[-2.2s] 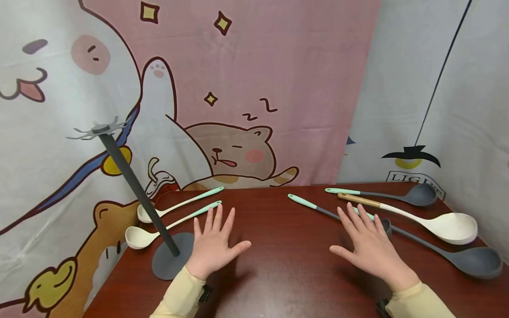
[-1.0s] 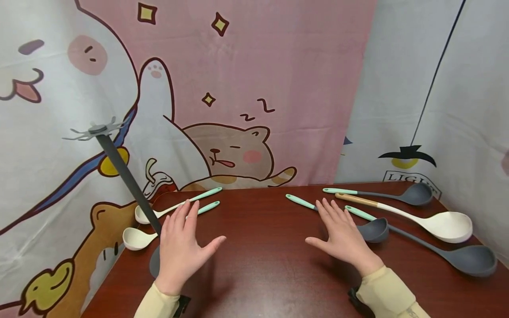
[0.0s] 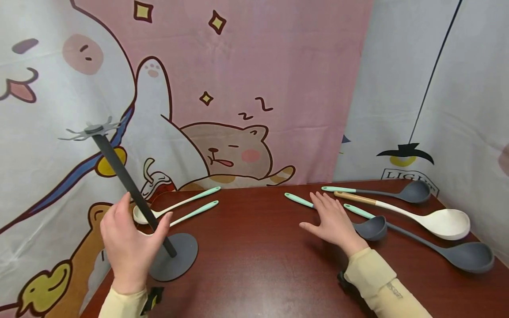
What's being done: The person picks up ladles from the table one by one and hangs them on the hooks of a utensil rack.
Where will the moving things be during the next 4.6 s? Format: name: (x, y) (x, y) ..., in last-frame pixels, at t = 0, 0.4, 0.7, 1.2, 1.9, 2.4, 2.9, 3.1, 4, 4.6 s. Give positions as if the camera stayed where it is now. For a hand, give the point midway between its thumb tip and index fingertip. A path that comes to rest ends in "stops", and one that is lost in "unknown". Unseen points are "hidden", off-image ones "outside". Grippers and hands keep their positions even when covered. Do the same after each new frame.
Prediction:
dark gray utensil rack: (139, 201) (139, 201) (139, 201) (139, 201) (140, 201) (139, 202) (155, 198) (169, 191) (237, 174) (259, 169)
left hand: (149, 204) (136, 197) (132, 190) (130, 182) (135, 182) (135, 182) (151, 176) (166, 171) (238, 153) (264, 151)
right hand: (309, 209) (311, 207) (314, 205) (317, 203) (318, 203) (318, 205) (317, 206) stops

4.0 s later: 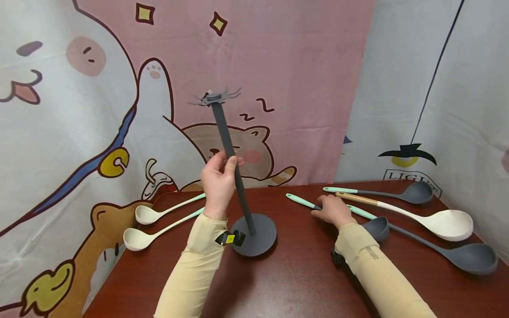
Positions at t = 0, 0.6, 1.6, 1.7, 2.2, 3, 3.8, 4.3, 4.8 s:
dark gray utensil rack: (238, 175) (260, 170) (279, 169) (279, 169) (281, 169) stops
gray ladle with mint handle: (335, 216) (335, 216) (335, 216) (335, 216) (335, 215) (334, 215) (333, 210) (331, 207) (329, 203)
left hand: (239, 154) (265, 152) (286, 151) (286, 151) (289, 152) (294, 153) stops
right hand: (318, 210) (319, 210) (320, 212) (320, 212) (321, 212) (321, 211) (321, 203) (318, 198) (316, 192)

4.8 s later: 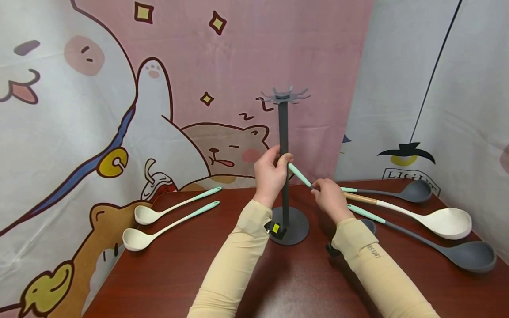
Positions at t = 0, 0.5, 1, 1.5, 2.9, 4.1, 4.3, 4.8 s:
gray ladle with mint handle: (328, 202) (328, 198) (327, 192) (325, 179) (322, 153) (318, 146) (317, 147) (313, 148)
right hand: (316, 191) (318, 185) (321, 179) (322, 169) (325, 144) (320, 138) (319, 138) (314, 139)

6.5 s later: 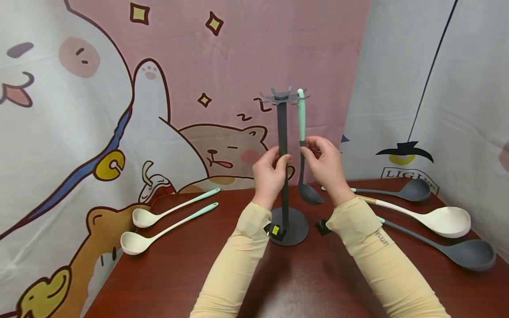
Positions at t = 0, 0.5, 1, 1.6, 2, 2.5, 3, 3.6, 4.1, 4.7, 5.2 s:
right hand: (305, 145) (305, 147) (307, 158) (313, 177) (321, 186) (336, 196) (349, 205) (363, 214) (372, 215) (381, 219) (387, 222)

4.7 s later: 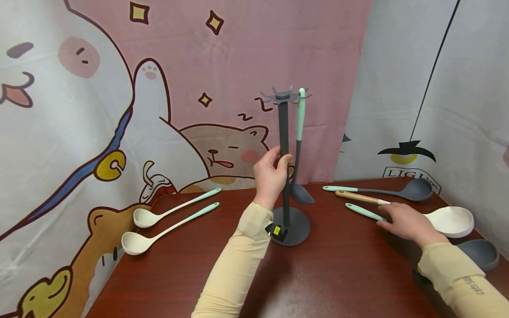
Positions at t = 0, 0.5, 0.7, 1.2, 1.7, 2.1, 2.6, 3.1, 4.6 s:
gray spoon ladle with mint handle: (418, 234) (418, 234) (418, 234) (418, 234) (418, 235) (417, 234) (414, 234) (406, 231) (377, 215)
right hand: (383, 219) (389, 222) (390, 223) (392, 224) (393, 224) (393, 224) (389, 223) (381, 219) (365, 200)

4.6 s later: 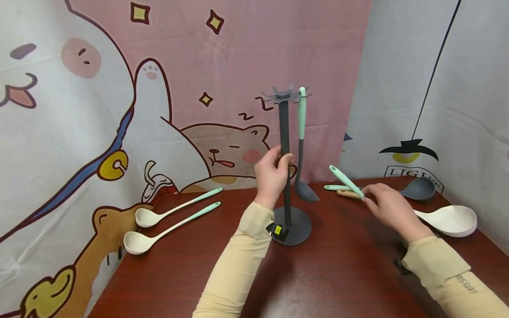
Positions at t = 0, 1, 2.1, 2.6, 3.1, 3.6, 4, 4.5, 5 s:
gray spoon ladle with mint handle: (379, 215) (365, 203) (353, 190) (348, 181) (344, 175) (339, 169) (334, 165) (329, 160) (324, 158)
right hand: (367, 199) (360, 190) (350, 176) (348, 169) (344, 163) (340, 158) (335, 154) (329, 149) (325, 147)

